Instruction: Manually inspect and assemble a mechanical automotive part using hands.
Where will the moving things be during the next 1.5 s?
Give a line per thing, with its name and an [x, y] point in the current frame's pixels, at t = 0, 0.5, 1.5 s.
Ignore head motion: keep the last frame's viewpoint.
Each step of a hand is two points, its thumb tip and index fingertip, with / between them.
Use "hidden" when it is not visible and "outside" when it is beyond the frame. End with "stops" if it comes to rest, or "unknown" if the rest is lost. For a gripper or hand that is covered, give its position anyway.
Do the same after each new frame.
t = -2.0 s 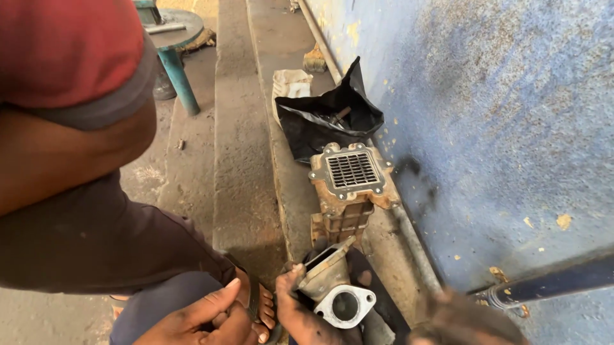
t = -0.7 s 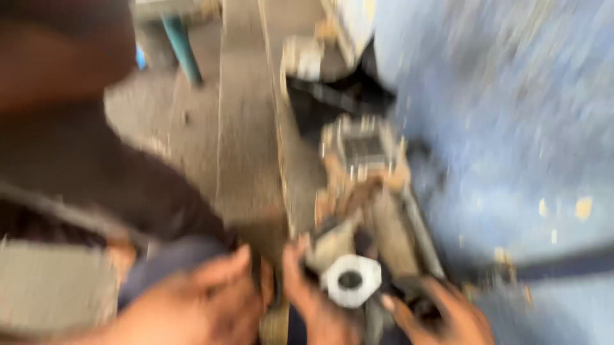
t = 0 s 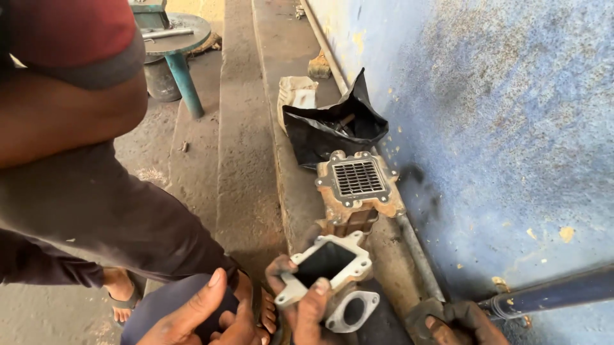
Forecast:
flanged metal elbow housing: [334, 284] [336, 269] [490, 316]
left hand: [206, 270]/[240, 295] [219, 265]/[228, 267] [203, 272]/[211, 297]
right hand: [432, 321]/[442, 319] [325, 255]/[312, 240] [456, 317]/[471, 288]

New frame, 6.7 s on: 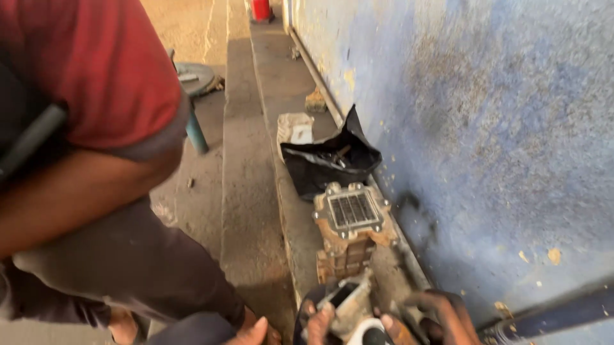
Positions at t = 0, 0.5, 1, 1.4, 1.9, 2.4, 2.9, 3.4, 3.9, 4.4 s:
flanged metal elbow housing: hidden [348, 321] [347, 324] [344, 327] [345, 319] [344, 315] [369, 311] [345, 303] [344, 309] [341, 313]
dark folded sandpaper: [408, 321] [396, 339] outside outside outside [406, 326] [423, 301] [405, 326] [401, 330] [399, 321]
right hand: [390, 313]/[412, 301] [378, 326]/[400, 333] [375, 323]/[395, 334] [376, 344]/outside [371, 343]/outside [385, 321]/[397, 316] [405, 296]/[405, 290] [383, 323]/[393, 313] [387, 329]/[397, 321] [380, 314]/[393, 317]

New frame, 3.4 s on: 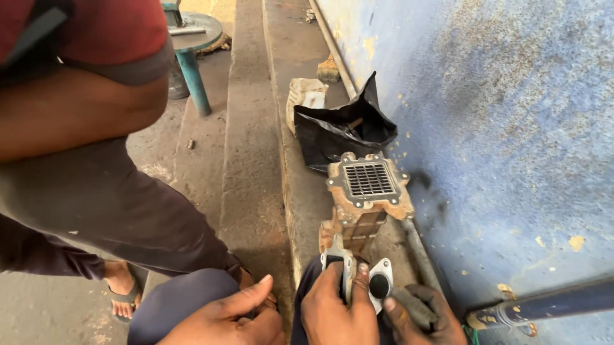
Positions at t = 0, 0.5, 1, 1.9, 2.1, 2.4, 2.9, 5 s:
flanged metal elbow housing: [357, 278] [357, 284] [353, 287] [354, 288] [353, 286] [352, 285] [351, 285] [350, 290]
dark folded sandpaper: [413, 307] [407, 310] [406, 301] [410, 294] [404, 315] [403, 310] [400, 317] [407, 292]
left hand: [266, 283]/[240, 306] [263, 275]/[235, 307] [270, 278]/[244, 310] [194, 266]/[192, 328] [94, 206]/[137, 296] [107, 206]/[142, 297] [229, 268]/[196, 297] [351, 282]/[344, 286]
right hand: [390, 301]/[401, 293] [394, 308]/[404, 301] [388, 292]/[400, 297] [388, 284]/[398, 292] [387, 306]/[403, 313] [384, 298]/[397, 307] [387, 309]/[399, 317] [387, 279]/[395, 293]

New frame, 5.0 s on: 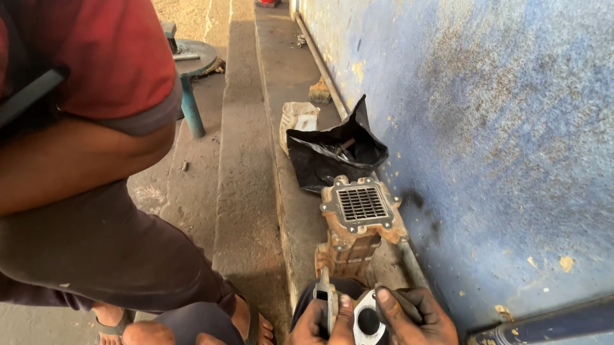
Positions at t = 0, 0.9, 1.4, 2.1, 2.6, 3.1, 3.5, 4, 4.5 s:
flanged metal elbow housing: [345, 307] [345, 310] [345, 314] [335, 301] [336, 300] [335, 300] [326, 298] [337, 299] [342, 301]
dark folded sandpaper: [403, 306] [400, 302] [399, 309] [388, 326] [392, 315] [384, 306] [376, 335] [391, 317] [378, 318]
left hand: [346, 298]/[340, 303] [346, 298]/[343, 309] [347, 301]/[341, 305] [331, 289]/[332, 299] [329, 292]/[331, 300] [330, 295]/[331, 298] [316, 292]/[322, 293] [334, 293]/[335, 300] [339, 302]/[335, 305]
right hand: [382, 293]/[391, 307] [380, 294]/[384, 307] [380, 309]/[390, 318] [368, 316]/[380, 333] [363, 306]/[380, 320] [367, 299]/[377, 318] [357, 330]/[367, 338] [366, 307]/[380, 325] [356, 311]/[374, 306]

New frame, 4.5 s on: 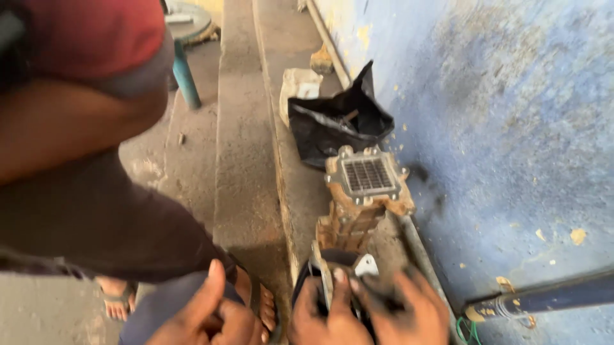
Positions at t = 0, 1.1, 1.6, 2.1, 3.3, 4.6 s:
dark folded sandpaper: [381, 290] [383, 287] [390, 267] [375, 290] [386, 259] [377, 292]
left hand: [340, 274]/[336, 277] [342, 263]/[340, 274] [341, 259]/[338, 272] [337, 263]/[337, 269] [340, 263]/[335, 274] [338, 268]/[337, 272]
right hand: [358, 283]/[376, 279] [359, 276]/[376, 274] [365, 263]/[382, 264] [358, 267]/[377, 276] [364, 256]/[382, 260] [358, 274]/[376, 275]

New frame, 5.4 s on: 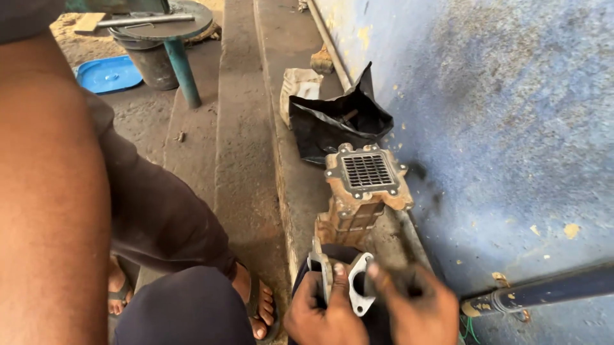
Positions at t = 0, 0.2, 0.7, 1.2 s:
flanged metal elbow housing: [341, 276] [338, 286] [338, 273] [330, 269]
dark folded sandpaper: [396, 282] [400, 281] [379, 321] [367, 314]
left hand: [344, 266]/[334, 267] [338, 264]/[337, 273] [333, 264]/[334, 271] [326, 265]/[328, 275]
right hand: [376, 265]/[387, 274] [383, 258]/[391, 259] [367, 304]/[378, 315] [351, 311]/[365, 305]

